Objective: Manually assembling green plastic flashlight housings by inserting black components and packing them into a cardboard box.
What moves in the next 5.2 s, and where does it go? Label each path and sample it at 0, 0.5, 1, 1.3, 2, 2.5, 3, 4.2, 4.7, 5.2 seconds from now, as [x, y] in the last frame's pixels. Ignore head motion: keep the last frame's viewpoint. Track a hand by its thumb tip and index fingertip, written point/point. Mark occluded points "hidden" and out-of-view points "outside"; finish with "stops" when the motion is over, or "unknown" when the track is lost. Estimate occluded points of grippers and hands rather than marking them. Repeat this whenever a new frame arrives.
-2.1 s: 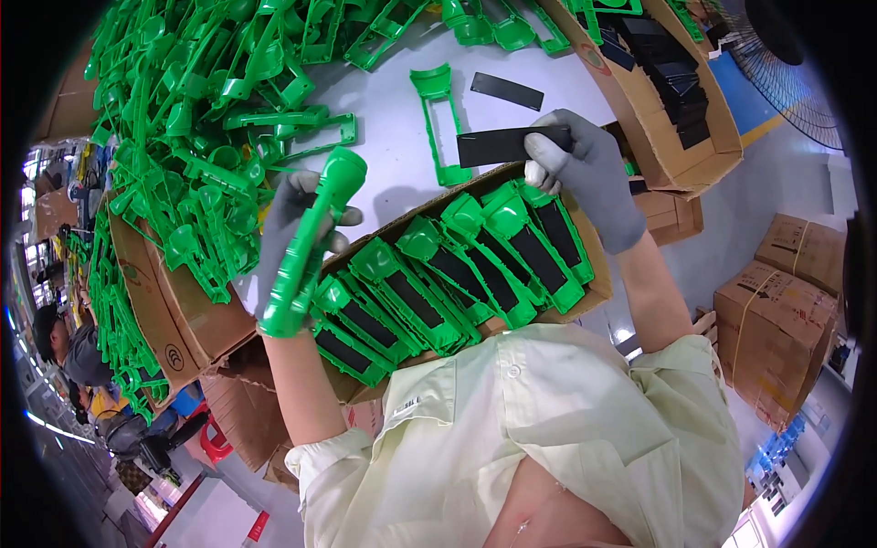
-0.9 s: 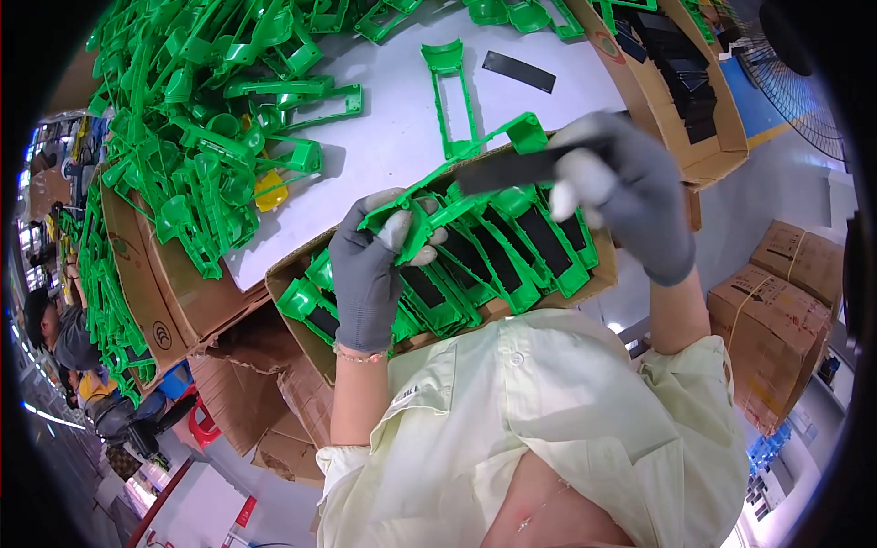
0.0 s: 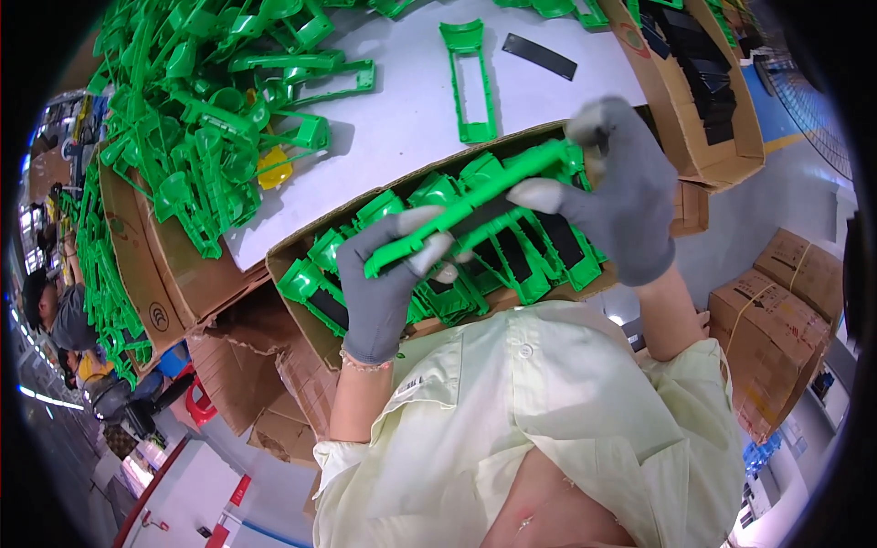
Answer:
green plastic flashlight housing: [473, 208] [397, 299] [312, 256] [312, 256] [312, 256] [312, 256] [312, 256] hidden hidden hidden
black rectangular panel: [486, 214] [415, 297] [361, 268] [361, 268] [361, 268] [361, 268] [361, 268] hidden hidden hidden
green plastic flashlight housing: [470, 82] [470, 82] [470, 82] [467, 85] [468, 163] [480, 170] [482, 175] [356, 292] stops
black rectangular panel: [540, 56] [540, 56] [536, 52] [553, 65] [506, 149] [515, 172] [513, 177] [363, 300] stops
left hand: [440, 237]/[440, 209] [359, 316]/[358, 294] [310, 210]/[280, 180] [463, 52]/[470, 8] [419, 175]/[422, 153] [427, 193]/[427, 166] [434, 204]/[437, 178] [302, 285]/[267, 241] [316, 277]/[293, 199] [321, 274]/[327, 217]
right hand: [528, 174]/[569, 132] [499, 269]/[498, 231] [526, 54]/[535, 34] [535, 52]/[537, 34] [525, 143]/[521, 128] [529, 163]/[531, 155] [526, 169]/[531, 158] [660, 49]/[659, 25] [639, 35]/outside [693, 66]/[700, 50]

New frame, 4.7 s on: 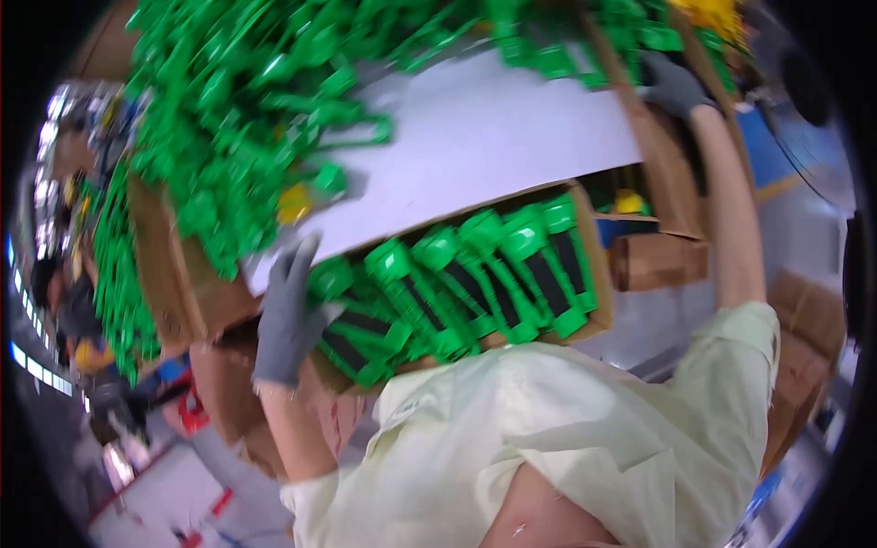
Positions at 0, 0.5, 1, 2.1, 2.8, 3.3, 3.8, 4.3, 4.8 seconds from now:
green plastic flashlight housing: hidden hidden hidden [342, 196] [449, 241] [455, 234] [463, 244] [464, 266] [365, 322]
black rectangular panel: hidden hidden [510, 125] [502, 126] [480, 235] [486, 235] [486, 238] [476, 266] [373, 318]
left hand: [326, 307]/[313, 235] [331, 305]/[342, 255] [241, 212]/[227, 165] [308, 231]/[314, 208] [415, 263]/[423, 237] [417, 260]/[426, 233] [431, 266]/[437, 239] [436, 281]/[437, 259] [332, 327]/[332, 311]
right hand: [642, 92]/[634, 54] [689, 122]/[698, 105] [514, 147]/[521, 113] [505, 139]/[501, 107] [507, 229]/[498, 207] [512, 228]/[505, 215] [504, 229]/[508, 211] [516, 244]/[511, 219] [505, 241]/[510, 206]

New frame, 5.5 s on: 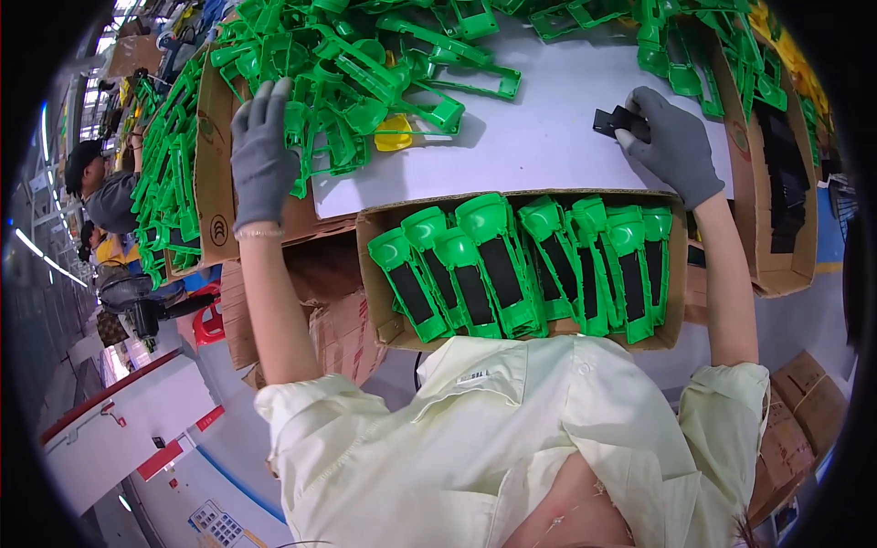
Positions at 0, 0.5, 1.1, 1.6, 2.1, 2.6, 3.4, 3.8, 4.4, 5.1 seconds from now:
green plastic flashlight housing: hidden [236, 152] [565, 217] [579, 229] [584, 226] [571, 223] [550, 267] [551, 298] [552, 273] [552, 273]
black rectangular panel: [630, 122] [665, 169] [595, 228] [597, 259] [600, 256] [601, 233] [562, 270] [559, 302] [553, 279] [553, 279]
black rectangular panel: hidden [633, 134] [633, 134] [633, 134] [633, 134] [633, 134] [633, 134] [633, 134] [622, 130] [646, 102]
left hand: [285, 133]/[287, 82] [212, 186]/[207, 168] [512, 227]/[521, 205] [547, 233]/[548, 204] [563, 261]/[554, 212] [525, 239]/[531, 213] [522, 270]/[525, 250] [532, 290]/[528, 278] [529, 249]/[529, 204] [299, 169]/[291, 147]
right hand: [626, 134]/[634, 106] [684, 148]/[674, 146] [612, 222]/[610, 208] [620, 257]/[614, 242] [622, 255]/[613, 239] [624, 228]/[619, 219] [597, 267]/[609, 250] [586, 308]/[603, 302] [621, 168]/[635, 137] [633, 115]/[645, 93]

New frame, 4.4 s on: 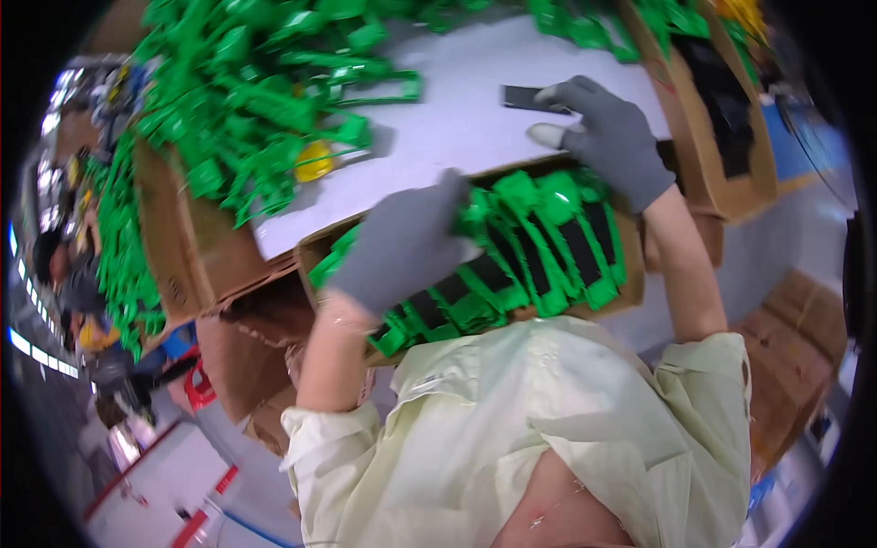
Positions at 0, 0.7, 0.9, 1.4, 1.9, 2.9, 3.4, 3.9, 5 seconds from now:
green plastic flashlight housing: hidden [251, 172] [254, 182] [424, 192] [484, 208] [508, 272] [519, 257] stops
black rectangular panel: [534, 99] [554, 63] [589, 74] [504, 207] [508, 211] [518, 277] [526, 264] stops
green plastic flashlight housing: hidden hidden hidden hidden hidden hidden hidden [283, 121] [503, 204]
black rectangular panel: hidden [549, 101] [549, 101] [549, 101] [549, 101] [549, 101] [545, 96] [583, 105] [529, 208]
left hand: [464, 241]/[453, 197] [241, 215]/[229, 195] [244, 225]/[227, 209] [378, 240]/[375, 211] [436, 239]/[441, 206] [486, 265]/[465, 208] [251, 137]/[232, 117] [213, 113]/[220, 88] [466, 229]/[471, 204]
right hand: [541, 136]/[550, 102] [544, 80]/[552, 55] [578, 72]/[585, 60] [553, 184]/[535, 161] [529, 201]/[528, 190] [585, 224]/[591, 202] [546, 101]/[546, 81] [580, 91]/[587, 79] [555, 200]/[551, 179]

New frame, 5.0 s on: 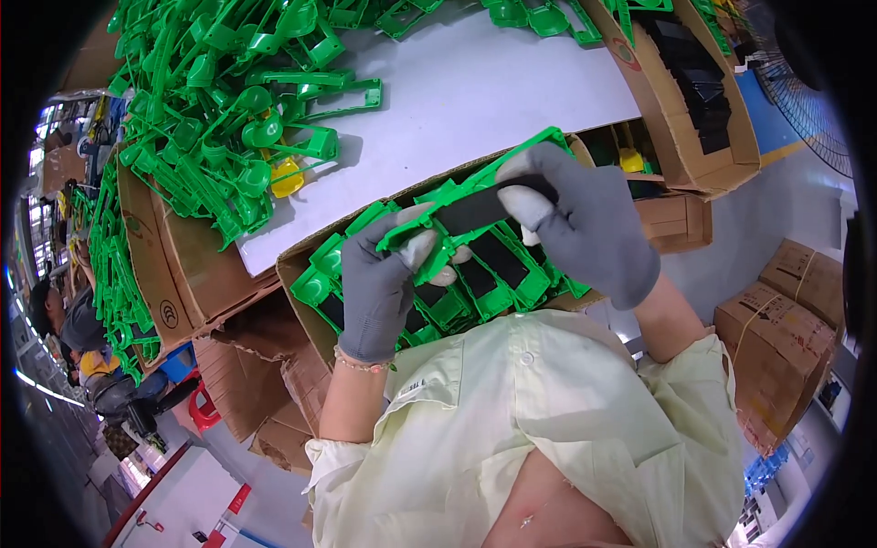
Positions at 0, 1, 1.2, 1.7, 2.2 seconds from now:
green plastic flashlight housing: [469, 203] [511, 255] [516, 255] [493, 251] [493, 251]
black rectangular panel: [491, 204] [529, 267] [527, 261] [508, 261] [508, 261]
left hand: [427, 232]/[434, 207] [489, 246]/[470, 191] [488, 234]/[471, 157] [343, 223]/[319, 192] [338, 214]/[321, 183]
right hand: [512, 193]/[508, 173] [547, 291]/[562, 270] [580, 281]/[587, 246] [717, 129]/[700, 70] [715, 135]/[699, 79]

